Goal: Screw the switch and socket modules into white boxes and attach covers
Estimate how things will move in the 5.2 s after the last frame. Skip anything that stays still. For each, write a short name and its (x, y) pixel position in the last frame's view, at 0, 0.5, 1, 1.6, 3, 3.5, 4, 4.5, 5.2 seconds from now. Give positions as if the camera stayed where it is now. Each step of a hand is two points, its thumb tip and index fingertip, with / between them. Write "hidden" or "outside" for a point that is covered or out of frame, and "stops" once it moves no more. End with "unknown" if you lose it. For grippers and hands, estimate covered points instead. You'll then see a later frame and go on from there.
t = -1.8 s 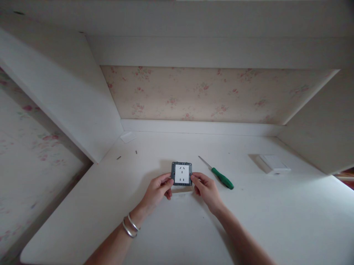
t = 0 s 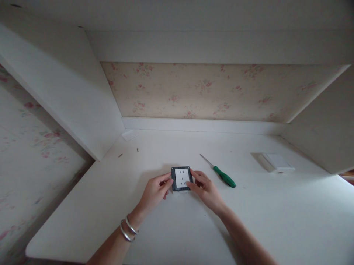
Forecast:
left hand: (173, 179)/(173, 172) (173, 179)/(176, 174) (172, 177)/(174, 172) (179, 191)/(178, 173) (182, 191)/(180, 177) (183, 193)/(180, 179) (182, 191)/(180, 177) (182, 189)/(181, 178) (138, 160)/(138, 161)
right hand: (189, 183)/(187, 171) (187, 186)/(187, 171) (185, 191)/(186, 173) (189, 192)/(191, 169) (194, 191)/(192, 170) (195, 191)/(192, 170) (194, 191)/(192, 170) (194, 190)/(192, 170) (225, 170)/(226, 166)

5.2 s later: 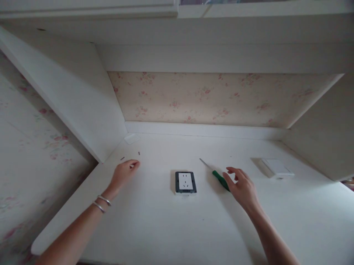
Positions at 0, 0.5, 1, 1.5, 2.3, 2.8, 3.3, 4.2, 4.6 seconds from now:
green-handled screwdriver: (218, 177) (220, 178) (221, 174) (219, 173) (219, 173) (219, 173) (221, 173) (187, 165) (186, 166)
small metal screw: (122, 158) (124, 158) (150, 164) (175, 168) hidden hidden (178, 180) hidden hidden
left hand: (139, 163)/(139, 164) (124, 159)/(123, 161) (148, 163)/(148, 162) (174, 170)/(174, 169) (178, 180)/(182, 181) (179, 181)/(183, 182) (179, 189)/(178, 170) (181, 195)/(179, 171) (182, 195)/(179, 170)
right hand: (223, 175)/(225, 170) (222, 185)/(222, 179) (225, 180)/(227, 176) (228, 175)/(230, 173) (228, 175)/(229, 173) (227, 175)/(228, 173) (231, 175)/(233, 171) (194, 157)/(196, 150) (190, 158)/(193, 151)

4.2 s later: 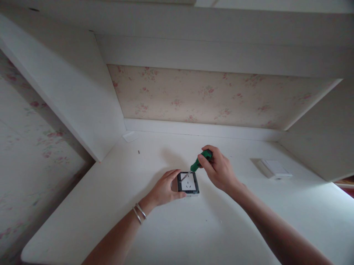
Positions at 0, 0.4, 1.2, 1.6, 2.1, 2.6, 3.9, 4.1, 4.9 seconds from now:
green-handled screwdriver: (195, 166) (194, 167) (193, 167) (193, 167) (188, 166) (183, 167) (185, 164) (185, 164) (187, 165)
right hand: (200, 157)/(202, 150) (197, 158)/(199, 151) (197, 159)/(198, 151) (196, 159)/(197, 151) (187, 160)/(185, 152) (177, 161)/(186, 154) (178, 159)/(184, 155) (182, 162)/(178, 153) (182, 161)/(185, 158)

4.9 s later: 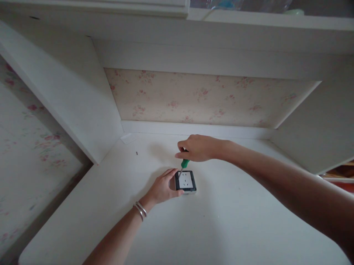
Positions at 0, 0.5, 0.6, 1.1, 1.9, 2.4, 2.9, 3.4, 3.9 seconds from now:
right hand: (179, 159)/(182, 156) (176, 159)/(180, 155) (179, 164)/(179, 156) (178, 162)/(179, 155) (176, 161)/(175, 155) (181, 161)/(179, 155) (182, 159)/(183, 151) (180, 155)/(190, 149) (181, 158)/(183, 150)

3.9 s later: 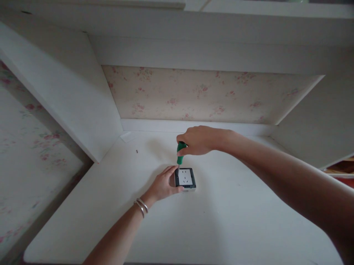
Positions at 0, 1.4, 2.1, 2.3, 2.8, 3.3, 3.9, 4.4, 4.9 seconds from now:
right hand: (180, 155)/(183, 147) (178, 154)/(184, 147) (179, 156)/(183, 146) (177, 157)/(181, 146) (175, 156)/(179, 146) (170, 154)/(181, 146) (174, 160)/(179, 148) (174, 162)/(175, 150) (173, 158)/(185, 147)

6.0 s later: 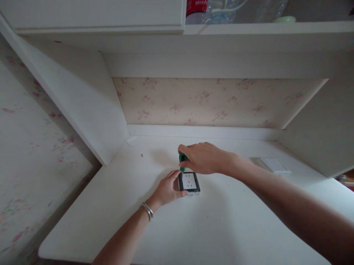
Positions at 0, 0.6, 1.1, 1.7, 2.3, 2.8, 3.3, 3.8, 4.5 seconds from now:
open white mounting box: (191, 194) (193, 197) (193, 186) stops
green-handled screwdriver: (183, 165) (185, 165) (194, 156) (213, 166) (204, 180) (195, 188) (191, 192) (191, 194) (192, 195)
small metal screw: (142, 155) (142, 155) (142, 155) (151, 156) (160, 156) (168, 165) (166, 164) (168, 163) (170, 164)
left hand: (187, 194)/(183, 171) (187, 194)/(182, 171) (158, 162)/(160, 162) (142, 156)/(143, 158) (161, 159)/(162, 160) (170, 168)/(170, 166) (170, 168)/(169, 167) (172, 170)/(171, 169) (172, 169)/(172, 169)
right hand: (183, 164)/(183, 155) (181, 165)/(188, 154) (199, 150)/(200, 150) (225, 165)/(223, 168) (211, 186)/(205, 183) (202, 194)/(197, 191) (197, 198)/(191, 196) (197, 200)/(189, 197) (198, 202)/(192, 197)

